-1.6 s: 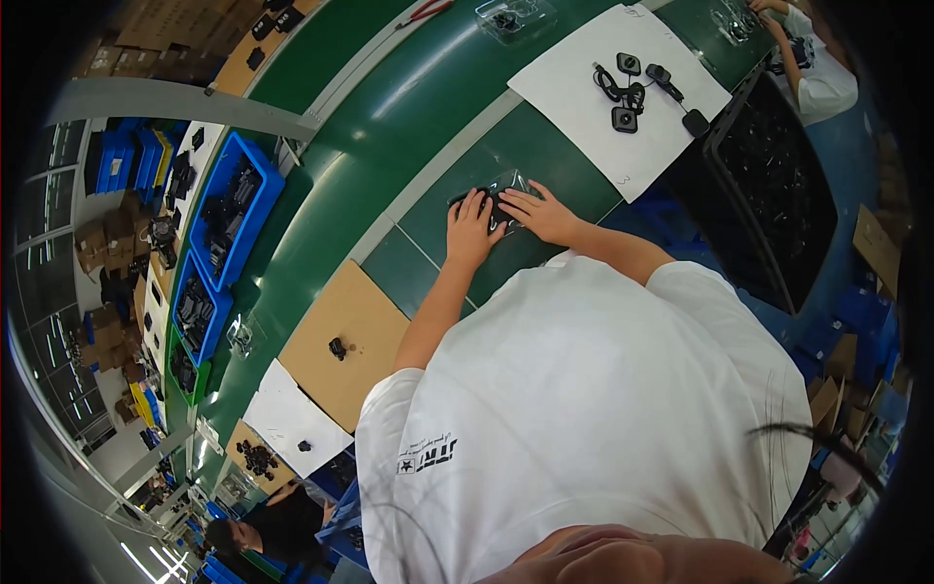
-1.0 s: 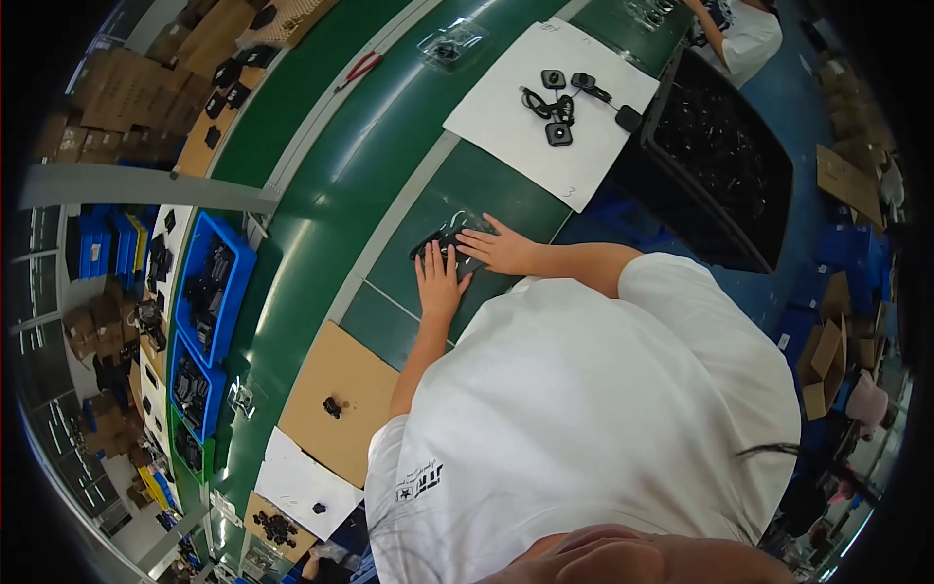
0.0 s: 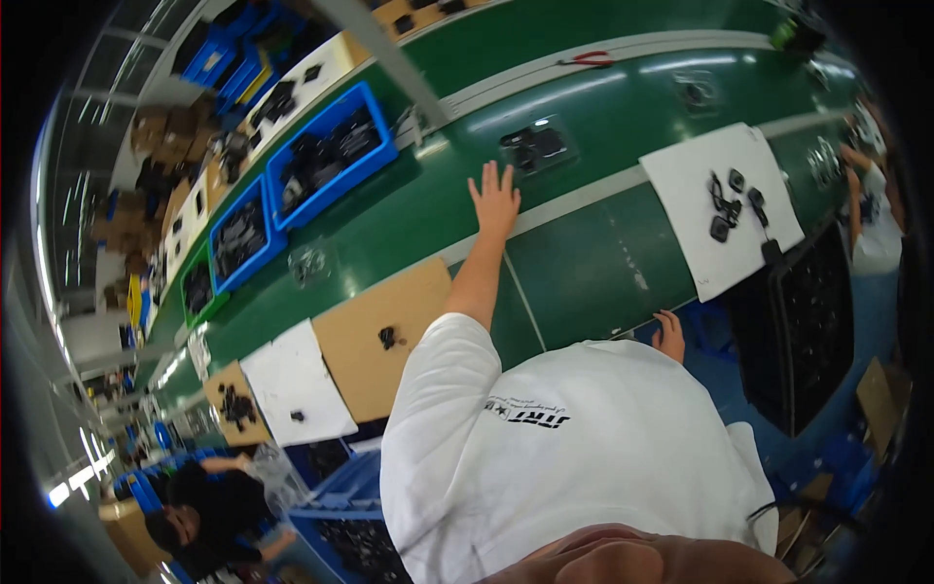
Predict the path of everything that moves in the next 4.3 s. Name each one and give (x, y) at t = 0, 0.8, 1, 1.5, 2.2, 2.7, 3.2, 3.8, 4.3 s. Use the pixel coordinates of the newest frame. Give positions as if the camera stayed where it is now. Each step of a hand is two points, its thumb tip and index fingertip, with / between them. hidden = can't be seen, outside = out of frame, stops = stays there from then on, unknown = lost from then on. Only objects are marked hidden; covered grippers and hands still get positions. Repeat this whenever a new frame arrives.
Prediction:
clear plastic blister tray: (308, 266) (344, 245) (409, 221) (648, 259) (638, 254) (624, 248) stops
black square device with cable: hidden hidden hidden hidden hidden (838, 358) (824, 287) (617, 278) (606, 319)
left hand: (508, 191)/(498, 167) (356, 249)/(352, 241) (407, 231)/(403, 223) (620, 276)/(627, 250) (607, 281)/(623, 255) (609, 279)/(625, 253) (704, 278)/(701, 280) (610, 252)/(624, 250) (613, 307)/(624, 314)
right hand: (660, 335)/(657, 316) (671, 366)/(672, 351) (665, 356)/(665, 342) (698, 332)/(698, 320) (781, 319)/(781, 320) (843, 365)/(843, 359) (836, 291)/(832, 280) (662, 289)/(655, 272) (617, 336)/(600, 317)

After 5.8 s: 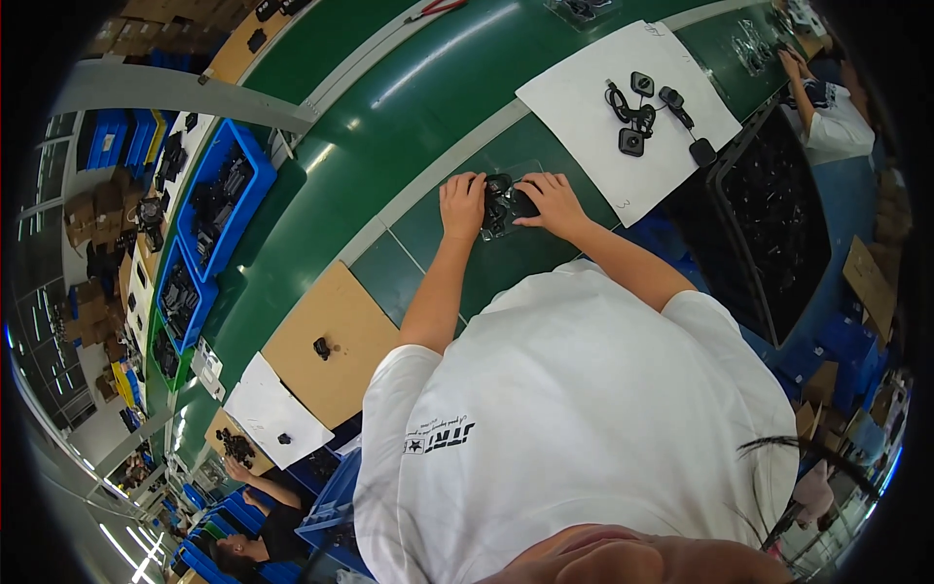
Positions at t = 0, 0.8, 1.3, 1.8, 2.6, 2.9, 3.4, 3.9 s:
black square device with cable: (512, 197) (504, 195) (510, 193) (509, 193) (507, 191) (505, 194) (504, 189) (493, 185)
left hand: (485, 185)/(482, 173) (491, 203)/(485, 188) (492, 200)/(490, 183) (491, 196)/(491, 182) (490, 193)/(489, 186) unknown
right hand: (519, 218)/(518, 185) (510, 211)/(503, 170) (527, 209)/(515, 175) (527, 207)/(515, 178) (524, 218)/(514, 180) (526, 226)/(515, 189) (526, 224)/(516, 190) (495, 186)/(490, 173)

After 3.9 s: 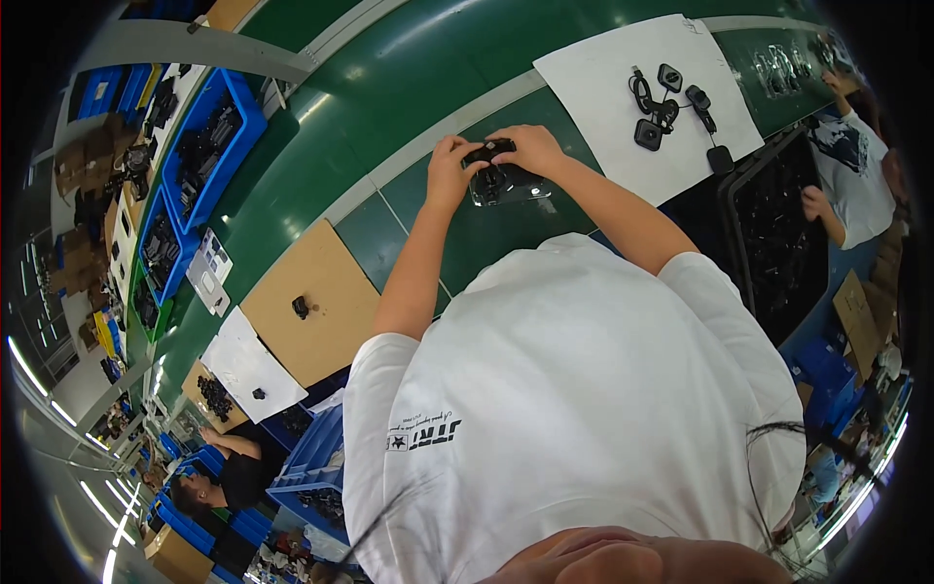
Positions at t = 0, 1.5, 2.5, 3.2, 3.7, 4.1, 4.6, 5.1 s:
clear plastic blister tray: (506, 178) (506, 178) (526, 229) stops
black square device with cable: (495, 156) (499, 155) (523, 210) (519, 209) (515, 205) (512, 209) (512, 208) (517, 215)
left hand: (479, 159)/(476, 147) (474, 152)/(466, 152) (489, 200)/(499, 206) (497, 209)/(496, 213) (498, 210)/(492, 198) (495, 208)/(487, 198) (488, 207)/(483, 200) (486, 206)/(479, 200)
right hand: (497, 158)/(494, 143) (495, 150)/(496, 142) (523, 207)/(516, 192) (519, 209)/(518, 193) (516, 201)/(519, 193) (514, 207)/(515, 199) (510, 206)/(511, 197) (504, 200)/(510, 194)

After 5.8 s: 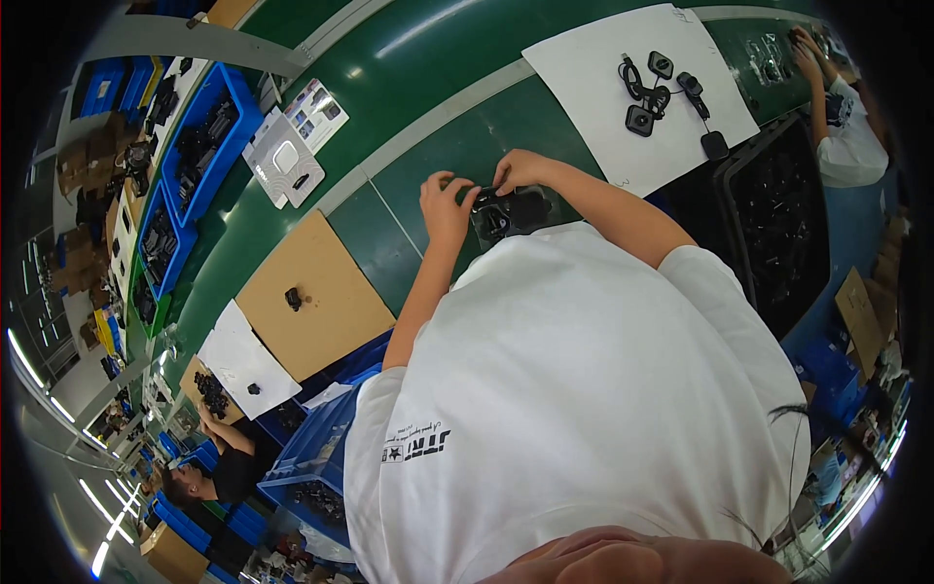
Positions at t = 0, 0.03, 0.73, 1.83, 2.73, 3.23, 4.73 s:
clear plastic blister tray: (511, 215) (511, 215) (516, 218) (524, 219) (526, 220) (526, 233) (526, 233)
left hand: (475, 190)/(471, 183) (482, 191)/(478, 183) (500, 204)/(497, 201) (503, 199)/(500, 199) (501, 195)/(501, 191) (439, 203)/(441, 190) (489, 201)/(485, 202)
right hand: (501, 194)/(499, 188) (501, 194)/(500, 188) (520, 212)/(507, 183) (517, 215)/(506, 187) (515, 212)/(503, 182) (529, 199)/(537, 158) (525, 241)/(499, 187)

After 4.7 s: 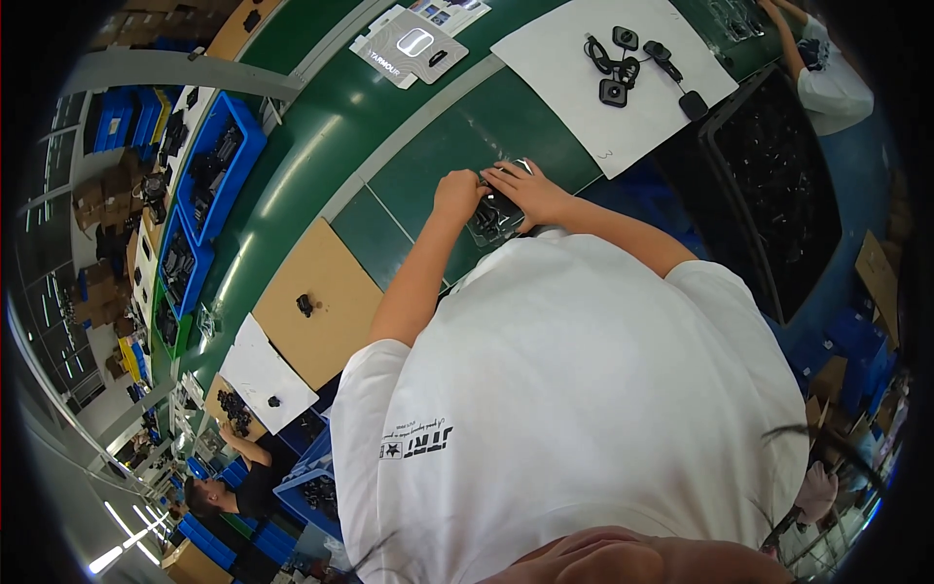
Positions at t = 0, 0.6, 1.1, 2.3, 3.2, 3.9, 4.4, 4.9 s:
left hand: (478, 191)/(474, 193) (476, 192)/(472, 192) (466, 211)/(468, 199) (457, 203)/(452, 184) (483, 178)/(484, 179) (470, 181)/(462, 164) (483, 183)/(477, 163) (484, 182)/(479, 165)
right hand: (519, 226)/(485, 175) (518, 225)/(486, 174) (520, 222)/(496, 186) (520, 221)/(513, 179) (504, 215)/(490, 160) (507, 205)/(511, 152) (505, 193)/(503, 152) (504, 173)/(512, 147)

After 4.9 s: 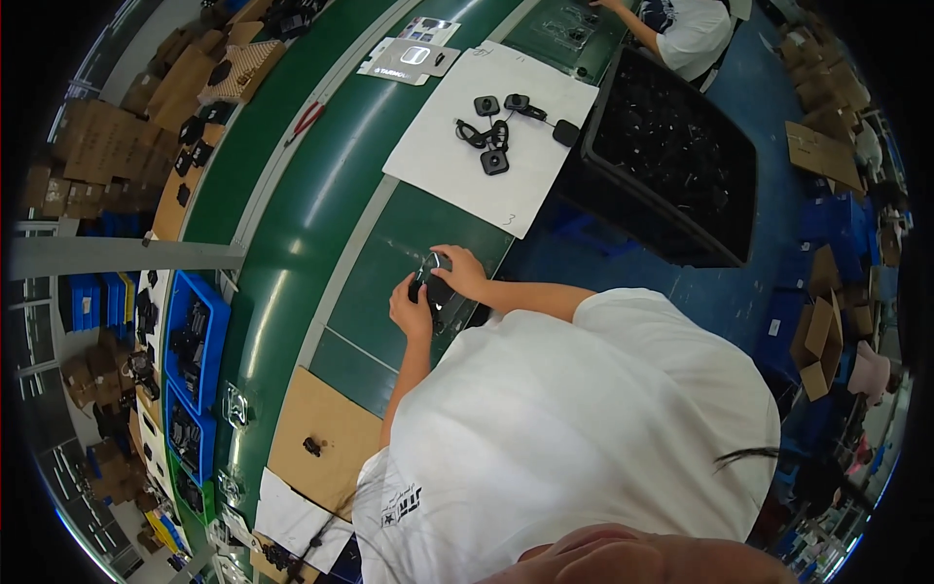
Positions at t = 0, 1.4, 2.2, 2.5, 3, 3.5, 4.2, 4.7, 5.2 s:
clear plastic blister tray: (438, 292) (287, 233) (366, 115) stops
black square device with cable: (433, 286) (288, 228) (365, 109) stops
black square device with cable: hidden hidden hidden hidden hidden (706, 121) (522, 185) (479, 232) (435, 282)
left hand: (423, 288)/(413, 275) (310, 242)/(314, 235) (356, 307)/(350, 298) (366, 309)/(359, 299) (395, 291)/(388, 282) (417, 274)/(413, 265) (459, 203)/(469, 190) (458, 222)/(457, 208) (392, 230)/(396, 224)
right hand: (436, 273)/(434, 248) (570, 288)/(569, 279) (693, 154)/(700, 151) (691, 143)/(695, 139) (707, 138)/(711, 132) (717, 108)/(710, 103) (542, 181)/(526, 180) (446, 231)/(431, 251) (434, 260)/(426, 282)

